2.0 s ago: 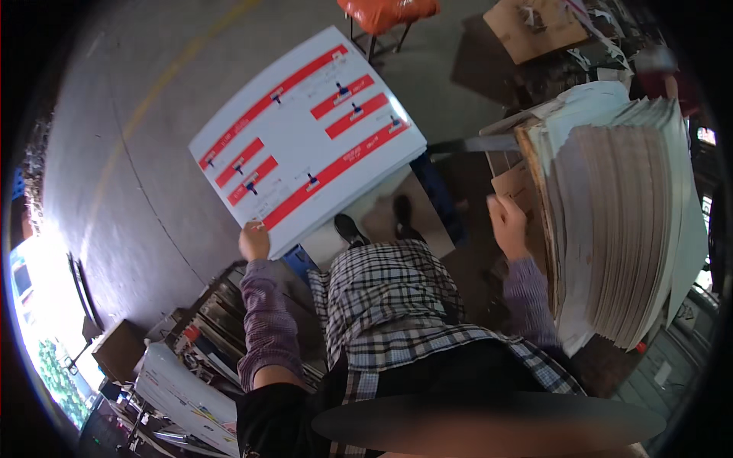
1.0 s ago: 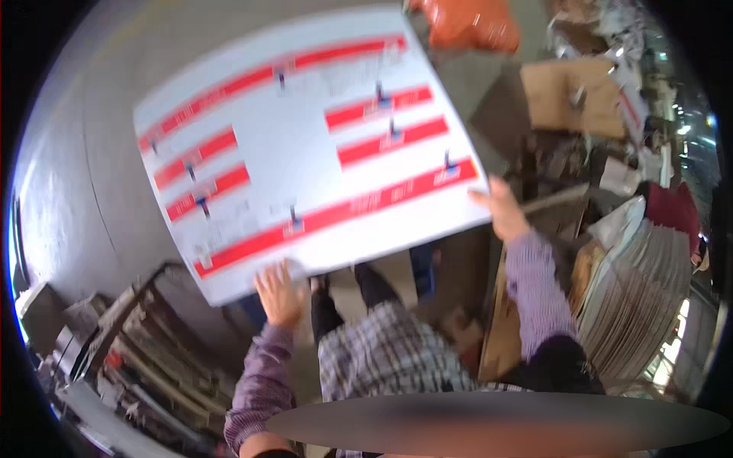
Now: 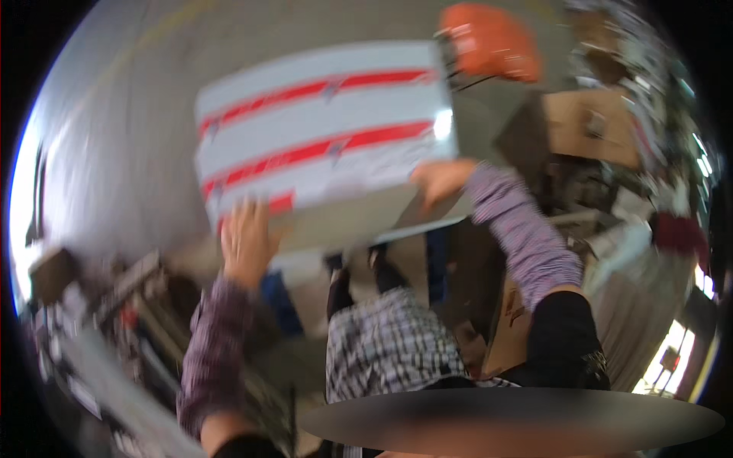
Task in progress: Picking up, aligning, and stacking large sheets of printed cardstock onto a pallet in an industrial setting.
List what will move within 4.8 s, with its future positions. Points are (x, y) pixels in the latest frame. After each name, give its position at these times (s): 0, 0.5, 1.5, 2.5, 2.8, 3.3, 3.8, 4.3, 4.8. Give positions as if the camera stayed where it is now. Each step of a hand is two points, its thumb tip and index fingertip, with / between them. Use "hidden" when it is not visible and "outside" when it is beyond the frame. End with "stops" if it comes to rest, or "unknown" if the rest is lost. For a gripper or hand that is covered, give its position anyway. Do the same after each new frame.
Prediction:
batch of red-and-white printed cardstock sheets: (330, 172) (315, 199) (338, 217) (334, 191) (335, 183) (362, 240) (339, 223) (330, 229) (325, 229)
left hand: (287, 230)/(269, 203) (276, 188)/(250, 173) (250, 282)/(250, 278) (224, 239)/(221, 236) (256, 126)/(250, 122) (300, 190)/(293, 200) (286, 201)/(286, 201) (278, 196)/(277, 200) (215, 214)/(212, 211)
right hand: (427, 212)/(414, 193) (394, 168)/(395, 145) (406, 213)/(388, 204) (339, 107)/(341, 99) (375, 164)/(365, 138) (389, 194)/(402, 179) (374, 179)/(392, 173) (425, 158)/(432, 155) (445, 151)/(450, 153)

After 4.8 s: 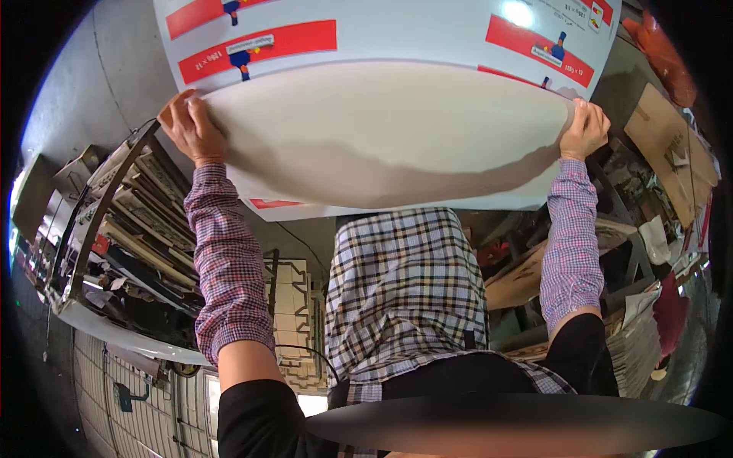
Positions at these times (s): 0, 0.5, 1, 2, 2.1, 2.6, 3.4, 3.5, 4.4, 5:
batch of red-and-white printed cardstock sheets: (389, 137) (429, 187) (439, 15) (425, 196) (407, 218) (435, 374) (430, 388) (427, 389) (580, 405) (573, 401)
left hand: (199, 94)/(194, 86) (188, 154)/(182, 174) (167, 67)/(170, 72) (168, 175)/(169, 178) (166, 195)/(164, 195) (177, 330)/(172, 288) (567, 337)/(559, 318) (566, 338)/(560, 322) unknown
right hand: (579, 100)/(578, 101) (608, 168)/(596, 176) (608, 79)/(593, 88) (579, 193)/(567, 192) (574, 205)/(561, 203) (495, 367)/(491, 361) (405, 391)/(394, 390) (402, 390)/(390, 388) unknown

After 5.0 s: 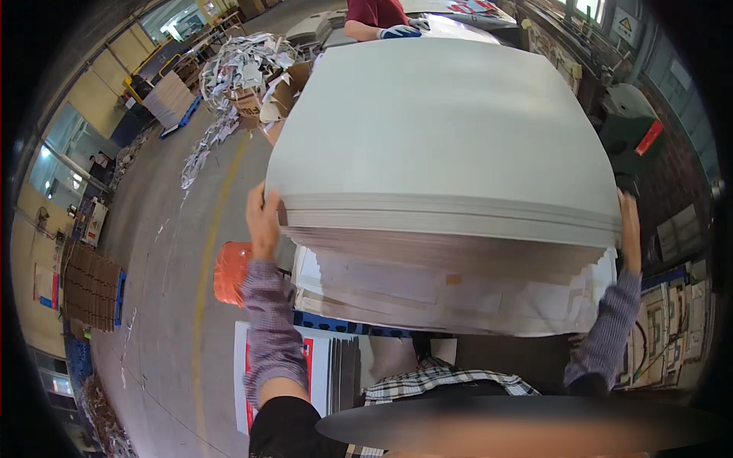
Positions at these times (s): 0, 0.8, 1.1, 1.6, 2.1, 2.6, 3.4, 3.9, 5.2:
batch of red-and-white printed cardstock sheets: (441, 137) (370, 176) (370, 176) hidden hidden hidden hidden hidden hidden
batch of red-and-white printed cardstock sheets: (292, 372) (292, 372) (292, 372) (287, 398) (286, 402) (281, 406) (270, 421) (290, 417) (293, 429)
left hand: (270, 183)/(268, 181) (273, 391)/(278, 392) outside outside outside (334, 443)/(317, 440) (297, 450)/(294, 450) (285, 432)/(271, 437) outside
right hand: (619, 201)/(621, 187) (475, 356)/(484, 357) (344, 366)/(347, 364) (326, 331)/(335, 326) (315, 337)/(330, 329) (294, 352)/(299, 345) (305, 386)/(297, 393) (287, 382)/(275, 376) (285, 389)/(276, 389)

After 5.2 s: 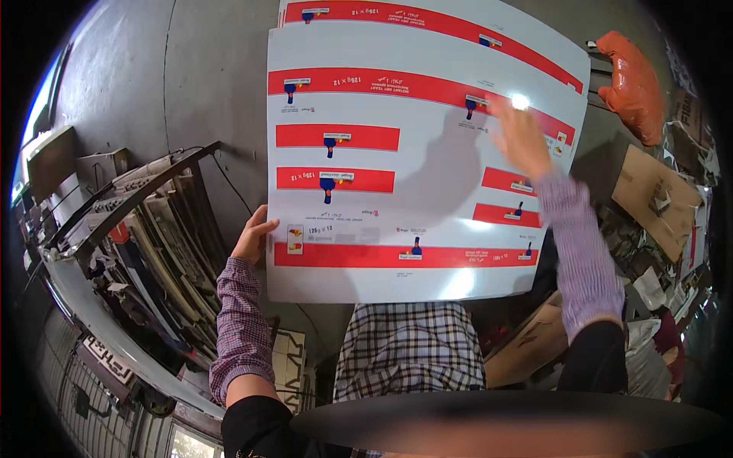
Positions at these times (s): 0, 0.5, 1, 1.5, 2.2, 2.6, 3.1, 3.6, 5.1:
batch of red-and-white printed cardstock sheets: (424, 172) (421, 162) (448, 156) (438, 203) (439, 193) (435, 192) (433, 186) (442, 231) (497, 184)
left hand: (280, 212)/(282, 205) (289, 227)/(288, 214) (273, 188)/(266, 177) (442, 74)/(411, 79) (387, 122)/(382, 128) (386, 110)/(376, 119) (261, 100)/(253, 88) (240, 154)/(222, 169) (259, 128)/(269, 115)
right hand: (503, 137)/(499, 110) (467, 42)/(483, 37) (526, 62)/(525, 51) (450, 251)/(497, 206) (505, 163)/(515, 166) (569, 180)/(570, 174) (566, 177)/(565, 171) (590, 219)/(590, 229) (603, 215)/(589, 214)

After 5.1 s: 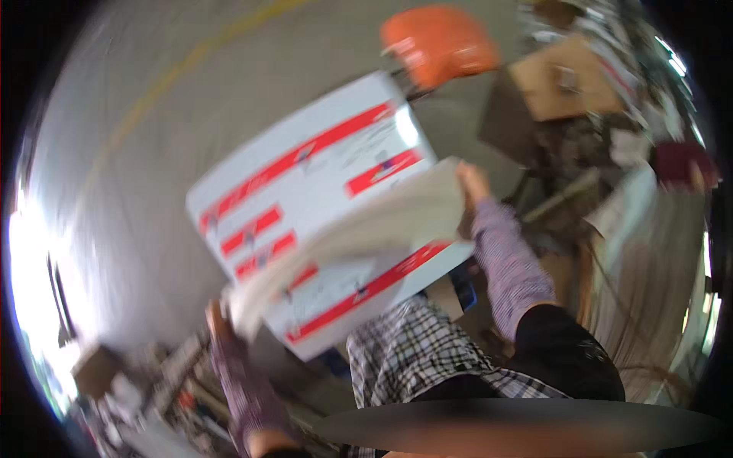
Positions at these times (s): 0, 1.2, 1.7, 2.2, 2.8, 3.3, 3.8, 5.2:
batch of red-and-white printed cardstock sheets: (349, 235) (678, 189) (633, 170) (658, 197) (656, 207) (651, 214) (656, 213) (674, 164)
batch of red-and-white printed cardstock sheets: (321, 206) (321, 206) (321, 206) (321, 206) (321, 206) (321, 206) (321, 206) (319, 190)
right hand: (459, 160)/(453, 169) (682, 335)/(680, 329) (643, 266)/(633, 274) (642, 295)/(637, 291) (646, 303)/(641, 296) (642, 312)/(638, 304) (641, 314)/(637, 303) (468, 155)/(470, 155)

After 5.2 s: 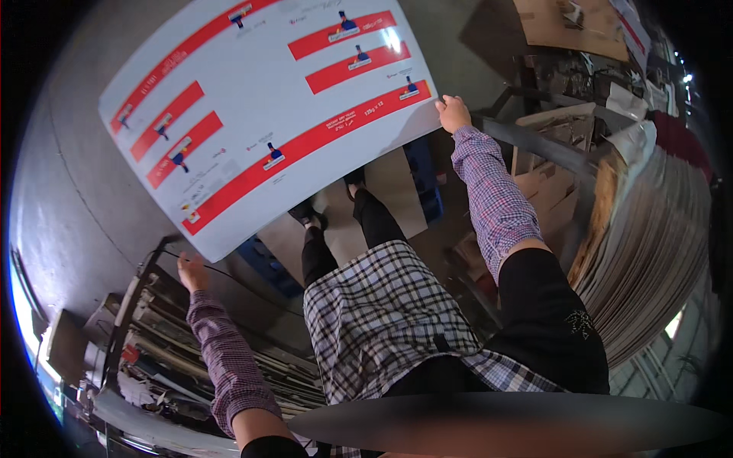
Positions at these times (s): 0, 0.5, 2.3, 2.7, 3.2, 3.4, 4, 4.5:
batch of red-and-white printed cardstock sheets: (261, 105) (285, 120) (282, 142) (307, 145) (299, 165) (307, 160) (333, 156) (330, 151)
left hand: (212, 251)/(203, 247) (216, 241)/(215, 250) (232, 218)/(230, 203) (176, 171)/(143, 150) (151, 197)/(121, 202) (162, 194)/(147, 213) (212, 280)/(215, 275) (207, 275)/(210, 268)
right hand: (443, 103)/(448, 105) (445, 117)/(464, 113) (405, 135)/(361, 117) (375, 62)/(349, 36) (356, 97)/(351, 63) (342, 93)/(334, 51) (367, 137)/(337, 132) (225, 50)/(230, 30)

